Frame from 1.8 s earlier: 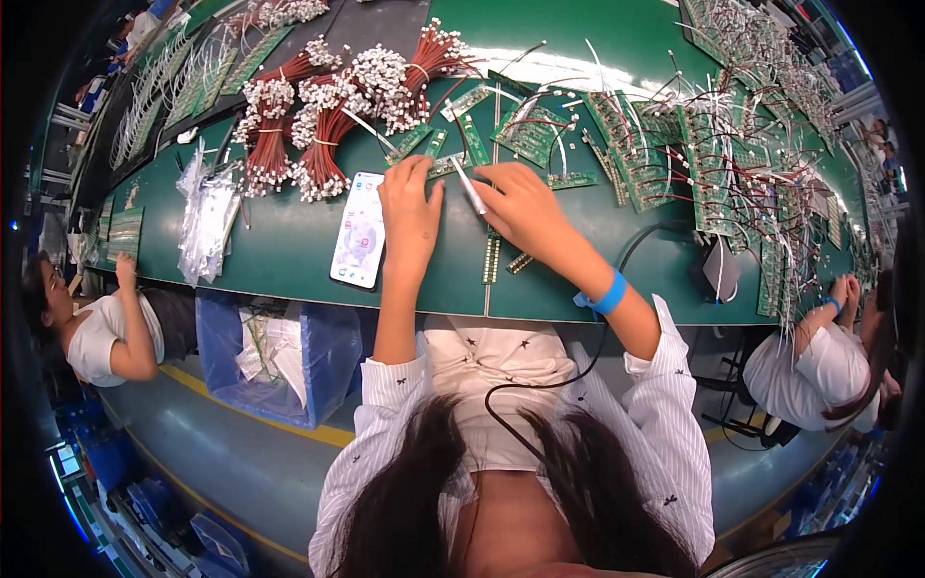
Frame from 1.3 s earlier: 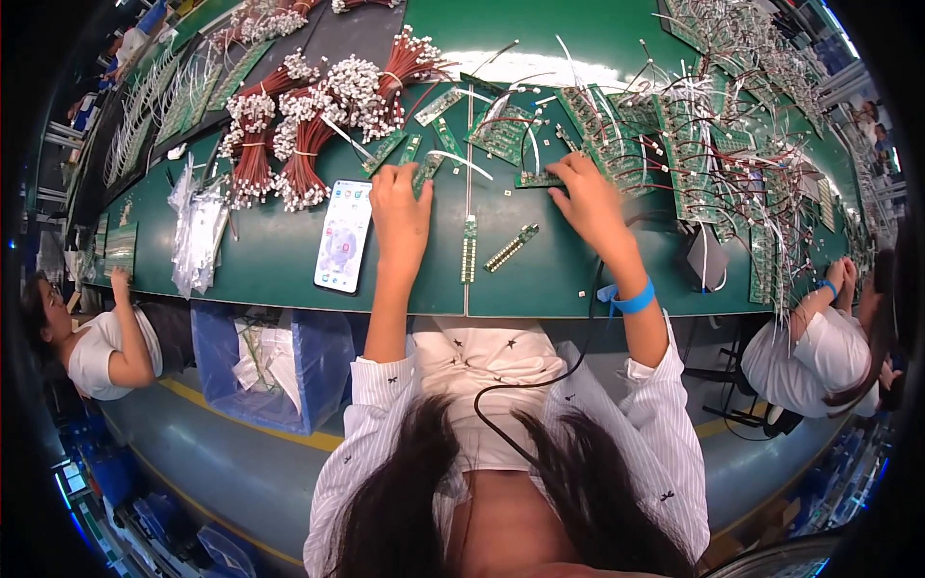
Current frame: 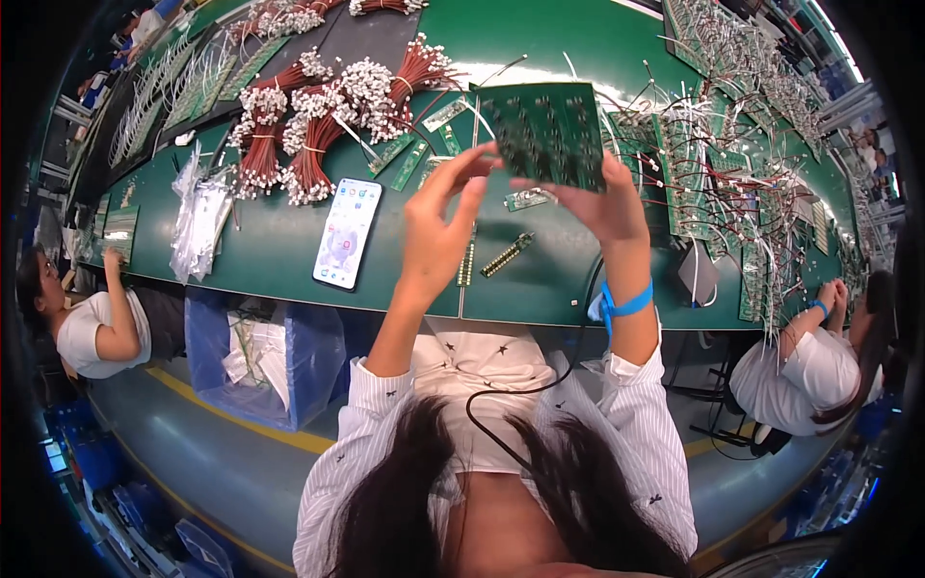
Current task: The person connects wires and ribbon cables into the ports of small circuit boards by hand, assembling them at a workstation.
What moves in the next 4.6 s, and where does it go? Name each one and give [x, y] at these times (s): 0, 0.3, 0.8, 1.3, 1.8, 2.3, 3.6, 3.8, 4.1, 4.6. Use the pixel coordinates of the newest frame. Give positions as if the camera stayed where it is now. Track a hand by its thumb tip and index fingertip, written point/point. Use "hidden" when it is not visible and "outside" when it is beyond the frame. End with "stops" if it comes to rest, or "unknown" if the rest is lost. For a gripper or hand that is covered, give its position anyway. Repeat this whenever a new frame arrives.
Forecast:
green wired circuit board panel: [542, 136] [497, 155] [506, 190] [467, 221] [412, 179] [470, 194] [501, 256] [502, 259] [500, 271] [411, 171]
green wired circuit board section: hidden hidden hidden [537, 215] [521, 156] [521, 168] stops
left hand: [479, 182]/[482, 167] [480, 178]/[482, 149] [491, 222]/[484, 193] [477, 217]/[472, 203] [431, 194]/[437, 183] [472, 216]/[481, 177] [479, 266]/[497, 232] [475, 270]/[500, 232] [480, 268]/[495, 230] [406, 205]/[404, 187]
right hand: [594, 153]/[529, 137] [567, 181]/[523, 170] [528, 213]/[534, 186] [517, 232]/[531, 210] [544, 163]/[548, 156] [483, 230]/[478, 215] [505, 268]/[500, 244] [504, 280]/[492, 261] [506, 274]/[502, 252] [486, 209]/[477, 188]

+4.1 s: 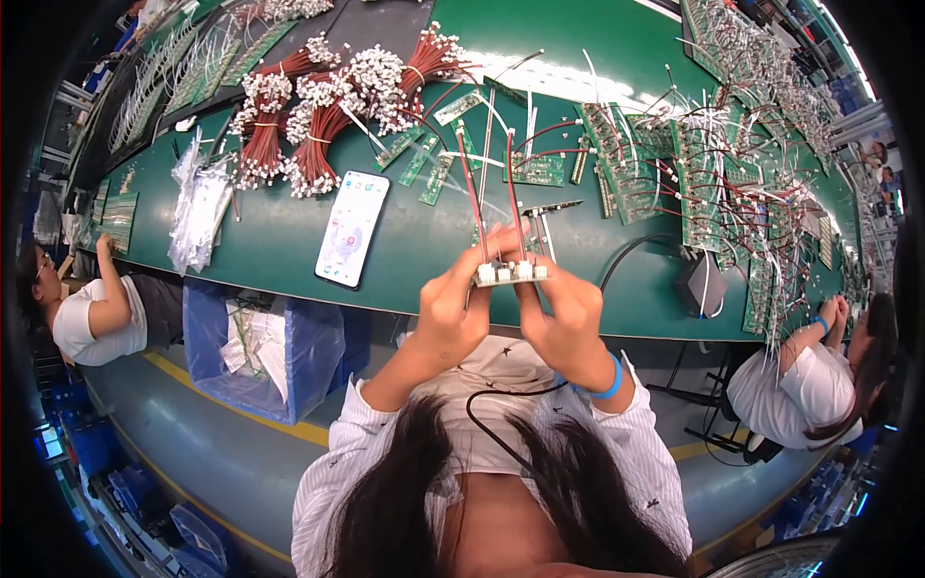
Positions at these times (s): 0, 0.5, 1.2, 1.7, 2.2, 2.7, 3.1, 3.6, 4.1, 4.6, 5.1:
narrow green circuit board with ribbon cable and red wire: [552, 208] [552, 208] [552, 208] [552, 208] [552, 208] [552, 208] [552, 208] [552, 213] [593, 198] [545, 210] [457, 211]
green wired circuit board panel: [512, 276] [420, 164] hidden hidden hidden hidden hidden hidden hidden hidden hidden
green wired circuit board section: [536, 171] [536, 171] [530, 162] [550, 156] [536, 167] [537, 186] [558, 143] [542, 186] stops
green circuit board strip with wires: hidden hidden hidden hidden hidden hidden [480, 153] [530, 147] [544, 153] stops
left hand: [490, 271]/[509, 234] [414, 200]/[412, 181] [434, 181]/[426, 154] [526, 193]/[519, 171] [521, 195]/[520, 189] [511, 195]/[509, 183] [477, 179]/[471, 165] [519, 171]/[525, 151] [522, 187]/[523, 161] [514, 207]/[520, 185] [434, 201]/[453, 190]
right hand: [517, 279]/[515, 257] [497, 207]/[489, 186] [540, 176]/[540, 156] [568, 155]/[562, 141] [539, 195]/[540, 174] [535, 199]/[546, 187] [567, 158]/[574, 154] [570, 206]/[568, 197] [592, 204]/[587, 204] [576, 196]/[558, 201] [537, 260]/[530, 238]

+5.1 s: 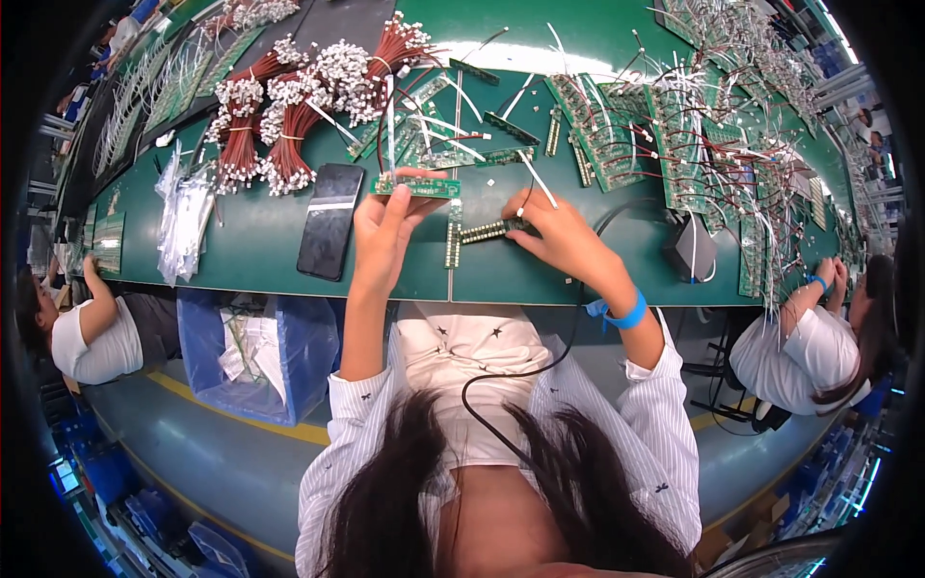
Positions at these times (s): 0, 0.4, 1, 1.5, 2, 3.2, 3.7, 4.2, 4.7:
narrow green circuit board with ribbon cable and red wire: [415, 186] [435, 162] [503, 32] [489, 34] [531, 82] [481, 64] [432, 67] [480, 54] [517, 63]
narrow circuit board with a row of LEDs: [491, 230] [548, 175] [541, 54] [558, 30] [557, 24] [550, 25] [536, 39] [549, 22] [557, 53]
left hand: [403, 185]/[422, 172] [408, 137]/[441, 137] [534, 39]/[549, 46] [543, 37]/[543, 34] [542, 55]/[541, 29] [527, 62]/[537, 64] [492, 66]/[500, 57] [538, 55]/[551, 71] [565, 70]/[572, 84]
right hand: [517, 236]/[508, 215] [576, 193]/[569, 160] [568, 51]/[567, 18] [564, 32]/[563, 1] [566, 27]/[561, 55] [541, 56]/[553, 14] [516, 62]/[545, 27] [569, 59]/[564, 10] [566, 73]/[578, 50]

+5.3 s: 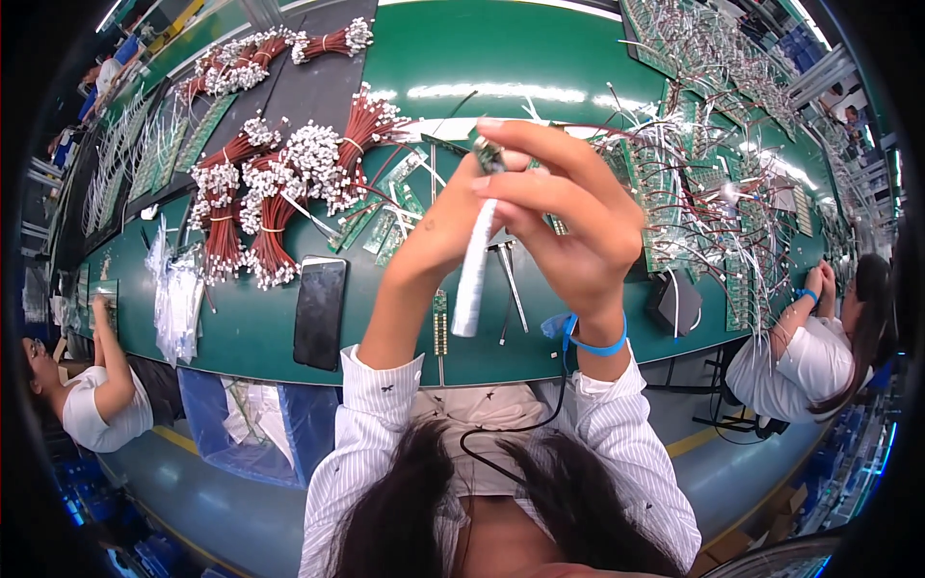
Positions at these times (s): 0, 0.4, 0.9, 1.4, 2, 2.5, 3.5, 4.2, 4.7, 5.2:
narrow green circuit board with ribbon cable and red wire: [488, 156] [528, 186] [557, 168] hidden hidden hidden hidden hidden hidden hidden
narrow circuit board with a row of LEDs: hidden hidden hidden [482, 142] [468, 133] [484, 152] [509, 141] stops
left hand: [541, 189]/[536, 166] [565, 205]/[556, 219] [549, 186]/[552, 175] [483, 128]/[521, 113] [454, 134]/[425, 86] [447, 149]/[439, 97] [482, 145]/[451, 104] [480, 151]/[450, 101] stops
right hand: [490, 203]/[489, 178] [620, 170]/[587, 151] [740, 190]/[717, 158] [559, 168]/[556, 176] [506, 188]/[505, 203] [538, 190]/[533, 194] [540, 179]/[542, 172] [542, 177]/[543, 176] stops

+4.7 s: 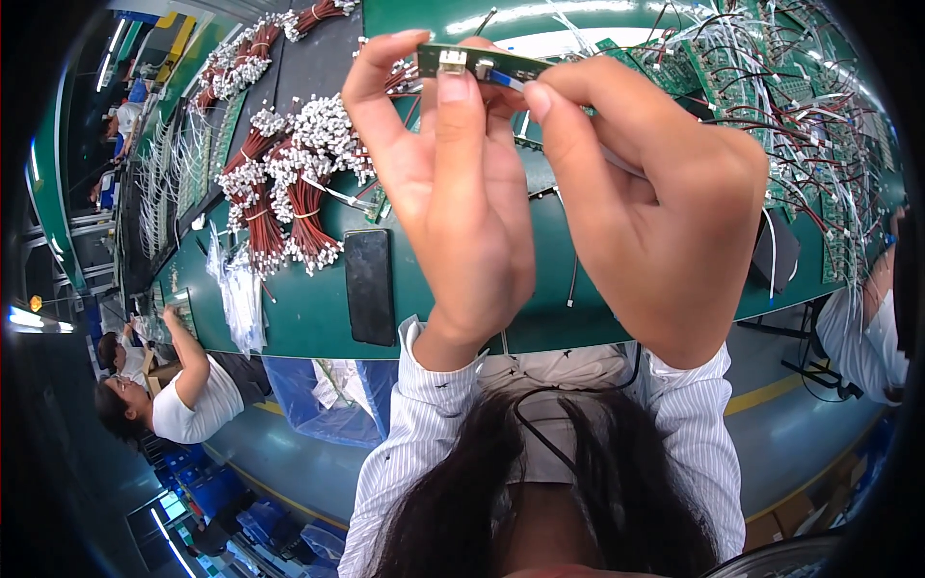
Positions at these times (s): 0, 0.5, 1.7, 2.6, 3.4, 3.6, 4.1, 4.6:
left hand: [450, 89]/[396, 31] [448, 87]/[399, 30] [456, 91]/[410, 31] [461, 88]/[411, 33] [466, 81]/[415, 33] [473, 85]/[419, 34] [455, 75]/[395, 20] [508, 84]/[426, 17]
right hand: [565, 105]/[561, 108] [564, 106]/[563, 112] [566, 110]/[569, 112] [571, 113]/[567, 107] [573, 107]/[569, 108] [563, 108]/[559, 109] [568, 105]/[564, 99] [581, 109]/[581, 109]

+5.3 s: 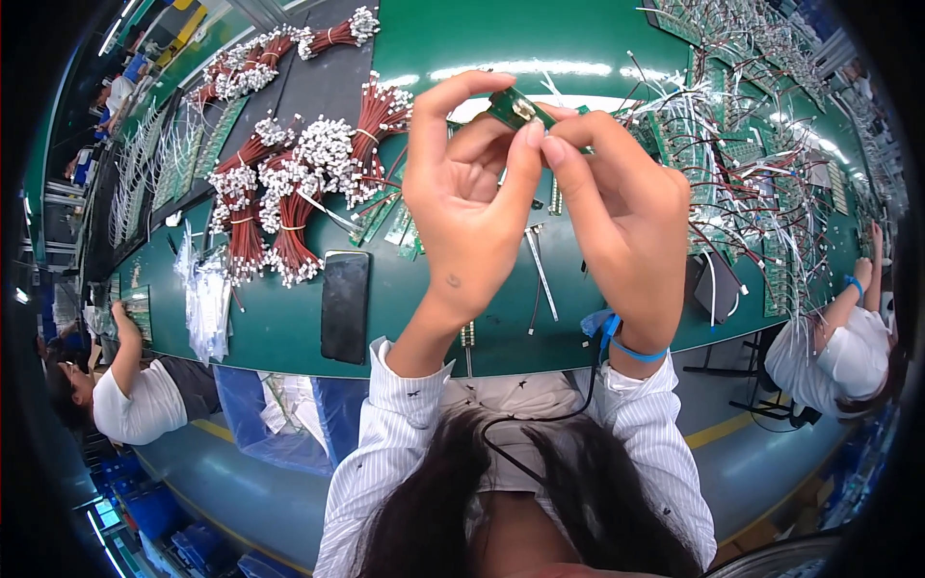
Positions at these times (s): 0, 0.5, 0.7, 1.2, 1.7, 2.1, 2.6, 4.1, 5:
narrow green circuit board with ribbon cable and red wire: hidden [497, 191] [482, 182] [445, 162] [508, 201] [561, 237] hidden [554, 220] hidden
narrow circuit board with a row of LEDs: [532, 118] [486, 102] [450, 93] [390, 90] [400, 91] [467, 105] [477, 129] [559, 121] [538, 122]
left hand: [536, 133]/[492, 71] [480, 96]/[476, 68] [443, 87]/[441, 61] [370, 83]/[372, 59] [403, 88]/[409, 66] [478, 108]/[480, 82] [488, 123]/[483, 93] [520, 153]/[539, 103] [521, 164]/[529, 105]
right hand: [559, 151]/[554, 141] [550, 155]/[565, 126] [527, 166]/[546, 98] [536, 173]/[516, 139] [570, 154]/[552, 161] [659, 113]/[576, 94] [548, 132]/[562, 121] [559, 162]/[560, 154] [575, 167]/[570, 149]

